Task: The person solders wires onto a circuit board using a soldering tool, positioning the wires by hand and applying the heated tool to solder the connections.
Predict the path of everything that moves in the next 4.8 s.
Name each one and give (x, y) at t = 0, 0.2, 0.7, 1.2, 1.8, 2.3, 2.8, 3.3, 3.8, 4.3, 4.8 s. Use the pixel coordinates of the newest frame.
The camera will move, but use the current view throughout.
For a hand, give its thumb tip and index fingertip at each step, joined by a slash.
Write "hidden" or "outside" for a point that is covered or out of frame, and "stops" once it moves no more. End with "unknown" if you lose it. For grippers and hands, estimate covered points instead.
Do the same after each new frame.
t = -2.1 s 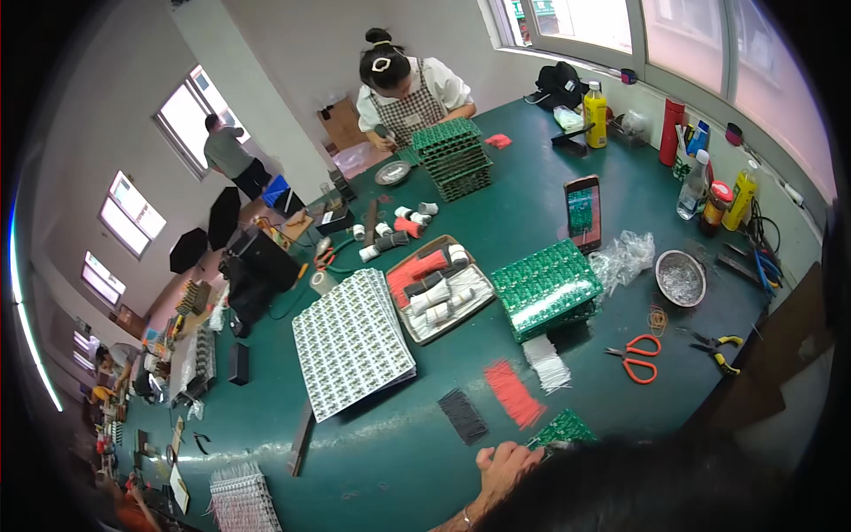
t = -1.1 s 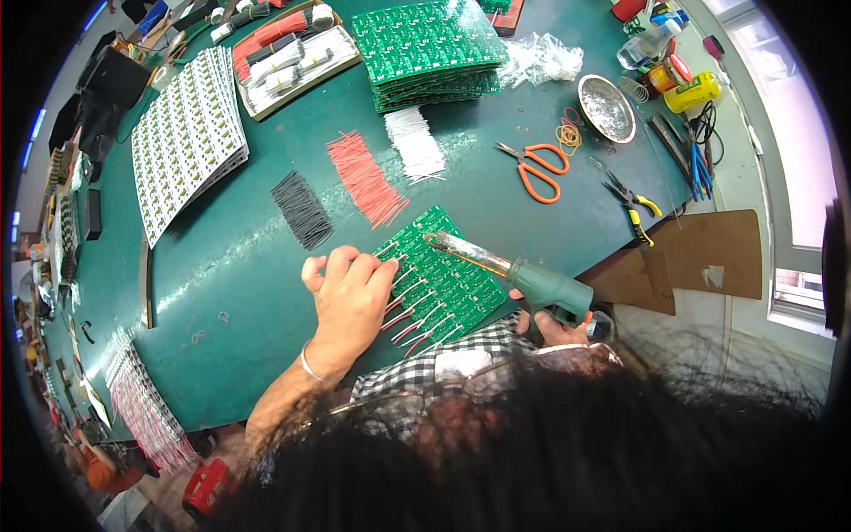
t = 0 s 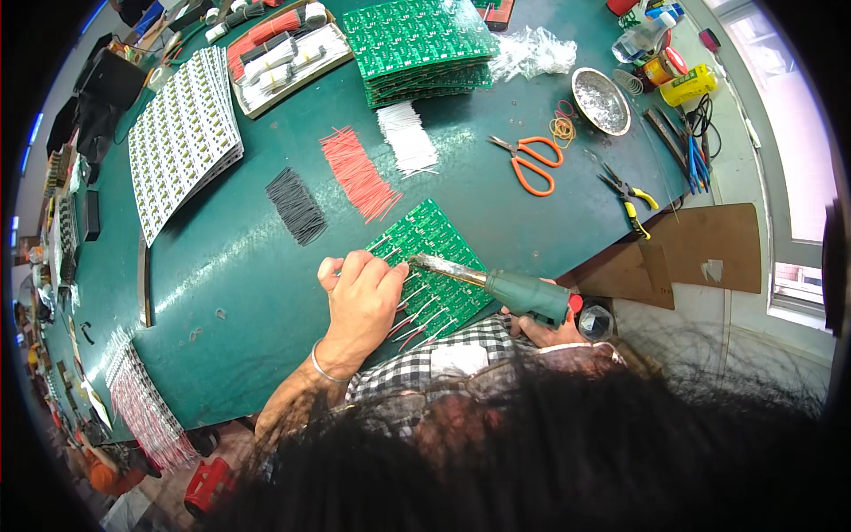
green soldering gun: (524, 293) (538, 288) (539, 304) (530, 307) (543, 303) (548, 311) (538, 313) (544, 313) (541, 315) (557, 318) (551, 328)
right hand: (514, 323)/(518, 284) (521, 318)/(526, 281) (526, 330)/(530, 294) (519, 336)/(519, 307) (528, 330)/(533, 296) (537, 340)/(539, 305) (533, 336)/(528, 313) (534, 337)/(530, 311) (529, 341)/(529, 316) (536, 344)/(535, 312) (532, 352)/(539, 313)

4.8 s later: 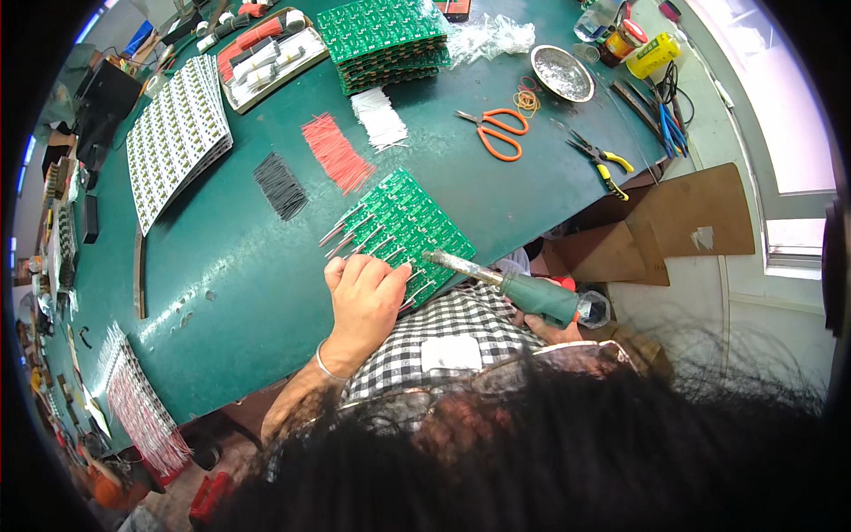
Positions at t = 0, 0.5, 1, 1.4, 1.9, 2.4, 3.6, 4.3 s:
green soldering gun: (537, 295) (527, 294) (536, 295) (555, 290) (538, 306) (533, 306) (542, 313) (552, 305)
right hand: (520, 321)/(524, 281) (508, 323)/(513, 285) (512, 319)/(522, 286) (531, 320)/(528, 286) (517, 331)/(523, 295) (513, 331)/(521, 292) (521, 336)/(531, 300) (533, 323)/(536, 295)

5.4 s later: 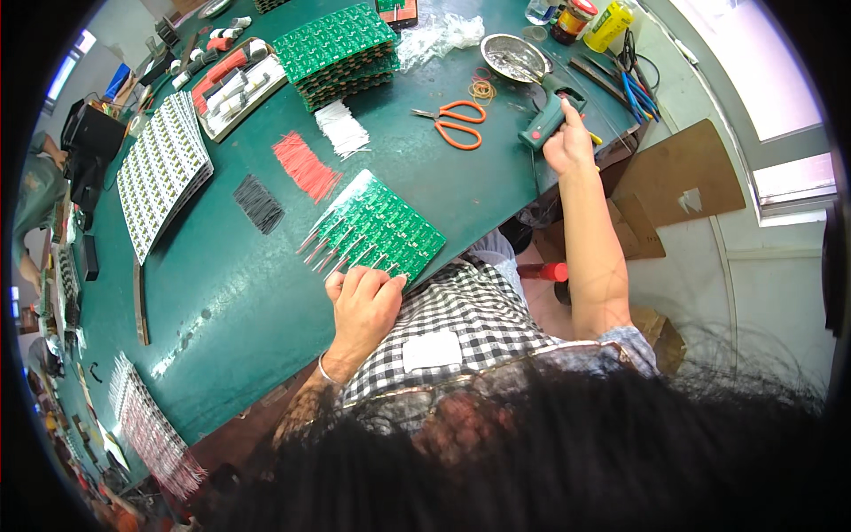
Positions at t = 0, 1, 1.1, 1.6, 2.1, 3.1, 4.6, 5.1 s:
green soldering gun: (557, 96) (560, 115) stops
left hand: (396, 283)/(397, 285) (116, 413)/(110, 404) (113, 415)/(107, 407) (114, 439)/(109, 431) (131, 480)/(117, 466) (117, 443)/(92, 398) (228, 501)/(244, 488) (225, 520)/(212, 504)
right hand: (563, 98)/(553, 96) (795, 189)/(808, 141) (795, 182)/(803, 134) (761, 189)/(758, 111) (774, 159)/(774, 132) (556, 45)/outside unknown

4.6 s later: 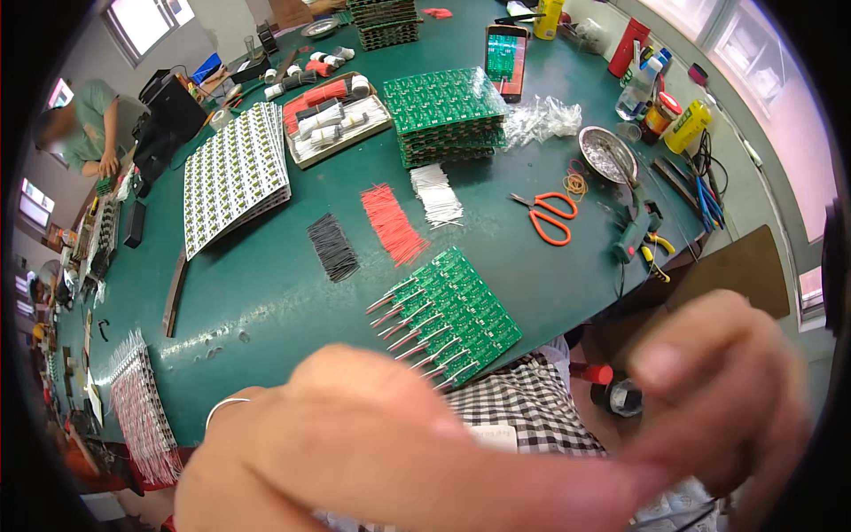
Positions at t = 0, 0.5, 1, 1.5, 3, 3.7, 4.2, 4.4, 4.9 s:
green soldering gun: (642, 219) (642, 219) (642, 219) (642, 219) (642, 219) (637, 212) (666, 224) (661, 223) (647, 230)
small black device: hidden hidden (584, 500) (579, 496) (667, 174) (662, 164) stops
left hand: outside outside (533, 396)/(527, 354) (594, 318)/(600, 311) (395, 301)/(398, 295) (358, 354)/(354, 345) (352, 207)/(364, 190) (366, 195)/(378, 184) (370, 200)/(374, 184)

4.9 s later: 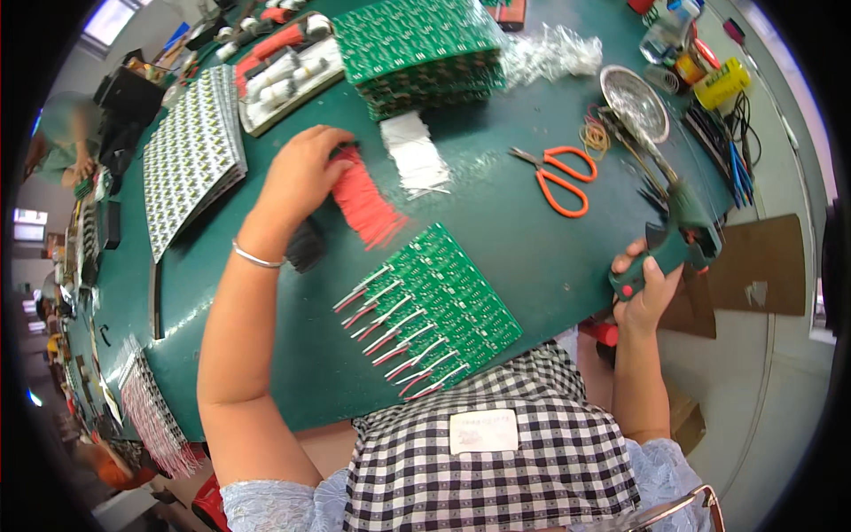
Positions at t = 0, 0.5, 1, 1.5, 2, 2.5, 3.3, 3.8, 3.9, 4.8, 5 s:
green soldering gun: (689, 217) (687, 218) (688, 222) (686, 219) (685, 215) (683, 213) (688, 214) (533, 322) (532, 309) (551, 334) (552, 337)
small bunch of red wires: hidden hidden hidden hidden hidden (351, 148) (311, 147) (458, 339) (462, 337) (399, 285) (400, 282)
left hand: (343, 159)/(347, 139) (343, 156)/(346, 145) (293, 168)/(293, 164) (328, 161)/(327, 145) (346, 151)/(344, 145) (342, 149)/(342, 145) (306, 157)/(320, 152) (455, 344)/(474, 340) (455, 343)/(471, 339) (386, 296)/(390, 286) (388, 295)/(392, 286)
right hand: (648, 257)/(661, 229) (650, 260)/(663, 232) (649, 260)/(667, 231) (649, 255)/(666, 226) (651, 259)/(663, 230) (651, 260)/(664, 228) (655, 259)/(666, 228) (491, 370)/(467, 304) (494, 369)/(467, 303) (537, 364)/(530, 336) (535, 370)/(529, 354)

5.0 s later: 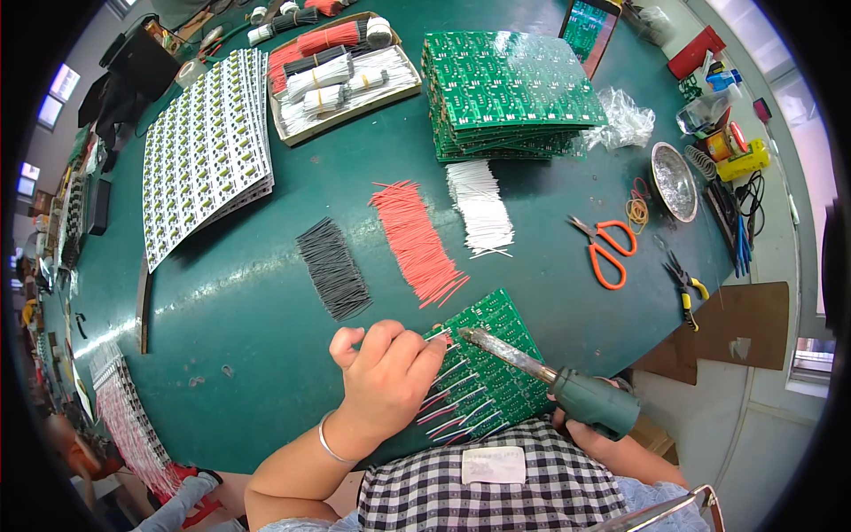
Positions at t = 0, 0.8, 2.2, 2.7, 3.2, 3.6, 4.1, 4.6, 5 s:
green soldering gun: (592, 400) (579, 408) (582, 411) (573, 408) (593, 404) (587, 414) (579, 416) (597, 408) (608, 412)
small bunch of red wires: (445, 340) (444, 338) (444, 346) (444, 345) (445, 346) (454, 357) (453, 354) stops
left hand: (431, 352)/(438, 344) (429, 350)/(438, 344) (429, 352)/(435, 353) (429, 355)/(438, 349) (427, 352)/(437, 353) (435, 361)/(442, 364) stops
right hand: (559, 421)/(555, 408) (553, 417)/(551, 401) (544, 424)/(547, 400) (542, 426)/(543, 404) (557, 424)/(553, 392) (552, 429)/(553, 416) (546, 432)/(545, 415) (557, 426)/(555, 409) (571, 424)/(567, 407)

